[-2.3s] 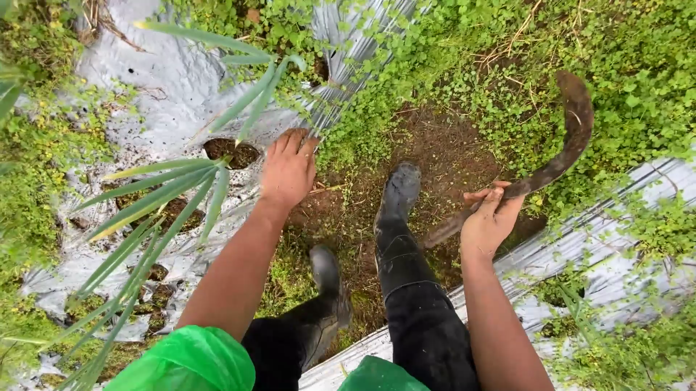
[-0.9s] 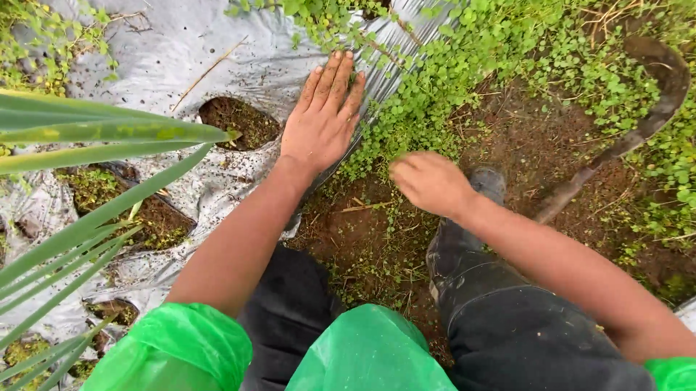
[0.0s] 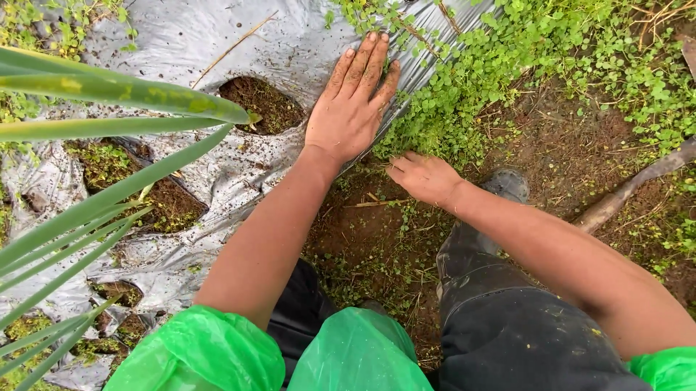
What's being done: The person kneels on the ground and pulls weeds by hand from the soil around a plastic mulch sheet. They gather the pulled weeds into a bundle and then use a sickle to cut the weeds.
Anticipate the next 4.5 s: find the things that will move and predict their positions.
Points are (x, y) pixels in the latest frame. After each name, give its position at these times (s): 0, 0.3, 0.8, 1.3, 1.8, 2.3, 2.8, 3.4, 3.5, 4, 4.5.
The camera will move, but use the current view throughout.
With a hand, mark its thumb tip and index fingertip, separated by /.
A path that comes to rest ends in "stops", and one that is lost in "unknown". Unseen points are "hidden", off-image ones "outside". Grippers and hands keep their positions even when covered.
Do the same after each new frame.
right hand: (405, 172)/(391, 168) (428, 191)/(422, 194) (361, 160)/(399, 131) (388, 176)/(386, 176) (401, 197)/(402, 196) (377, 149)/(390, 156) (372, 160)/(389, 150) (412, 154)/(411, 144) (396, 142)/(410, 132) (418, 179)/(415, 184) (405, 157)/(387, 141)

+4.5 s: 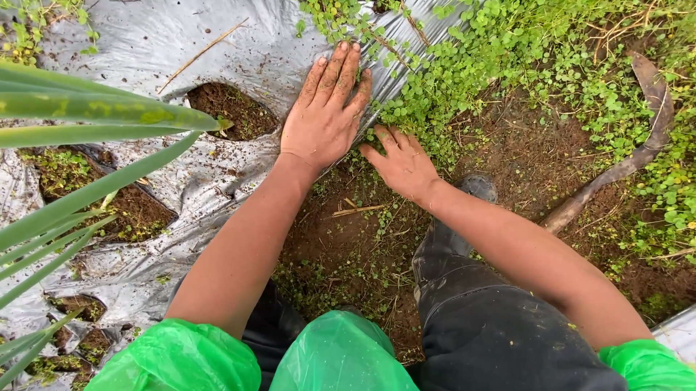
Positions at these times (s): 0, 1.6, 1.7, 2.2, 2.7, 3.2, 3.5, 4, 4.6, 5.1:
right hand: (382, 163)/(363, 147) (397, 148)/(372, 136) (381, 157)/(368, 138) (381, 157)/(368, 139) (378, 163)/(366, 137) (378, 164)/(367, 138) (380, 159)/(369, 139) (382, 153)/(374, 141) (387, 154)/(380, 145) (375, 160)/(366, 146)

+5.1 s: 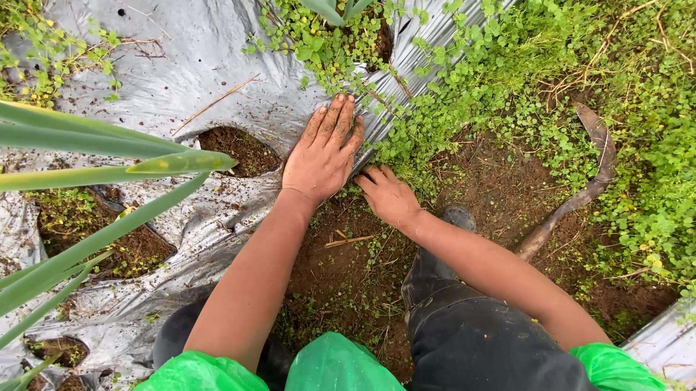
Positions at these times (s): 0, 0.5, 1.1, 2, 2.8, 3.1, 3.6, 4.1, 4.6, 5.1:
right hand: (367, 194)/(358, 180) (418, 187)/(403, 183) (403, 242)/(389, 237) (383, 221)/(368, 211) (366, 198)/(362, 190) (395, 162)/(395, 155) (375, 169)/(376, 161) (389, 179)/(383, 179) (388, 167)/(385, 144) (402, 193)/(394, 189)

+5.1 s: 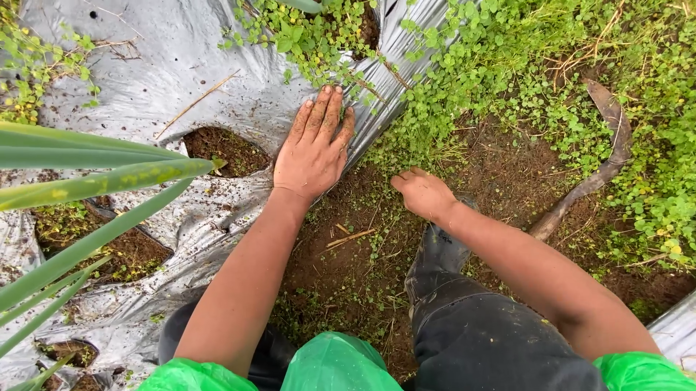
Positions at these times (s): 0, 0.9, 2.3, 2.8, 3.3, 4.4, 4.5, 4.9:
right hand: (401, 186)/(393, 182) (378, 180)/(388, 179) (373, 163)/(386, 169) (386, 200)/(387, 206) (392, 176)/(385, 171) (381, 204)/(380, 201) (381, 177)/(388, 161) (384, 172)/(391, 188)

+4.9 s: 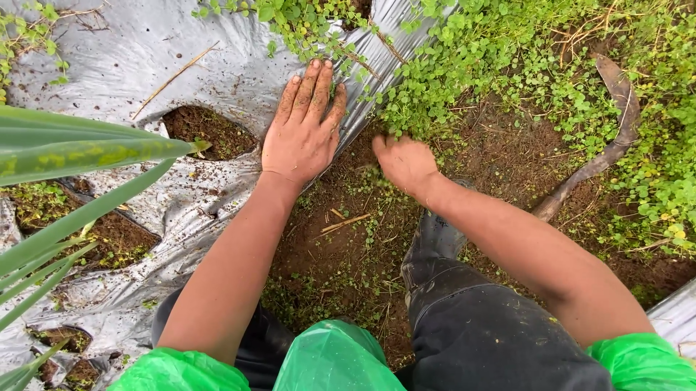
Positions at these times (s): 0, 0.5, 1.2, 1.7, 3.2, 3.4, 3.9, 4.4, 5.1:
right hand: (379, 154)/(386, 170) (371, 156)/(390, 134) (385, 191)/(370, 176) (373, 157)/(386, 136) (383, 200)/(376, 195) (369, 191)/(367, 159) (372, 203)/(372, 199) (361, 189)/(359, 182) (363, 185)/(363, 183)

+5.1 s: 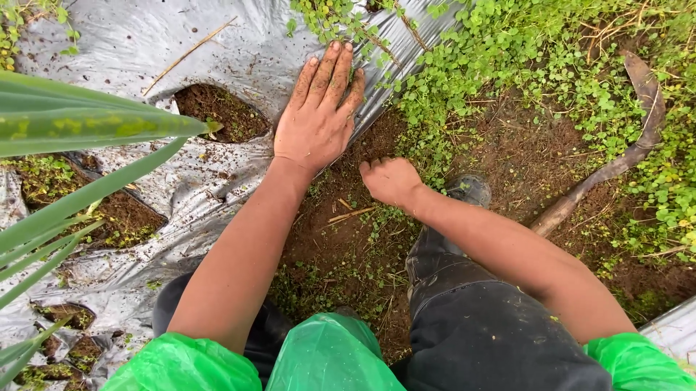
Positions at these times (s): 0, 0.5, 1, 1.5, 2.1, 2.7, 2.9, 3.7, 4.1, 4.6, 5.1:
right hand: (374, 177)/(374, 176) (377, 181)/(390, 176) (383, 187)/(394, 170) (399, 178)/(410, 178) (395, 182)/(408, 185) (403, 169)/(412, 174) (399, 145)/(428, 134) (422, 136)/(434, 119) (429, 160)/(420, 152) (418, 148)/(423, 145) (422, 145)/(417, 130)

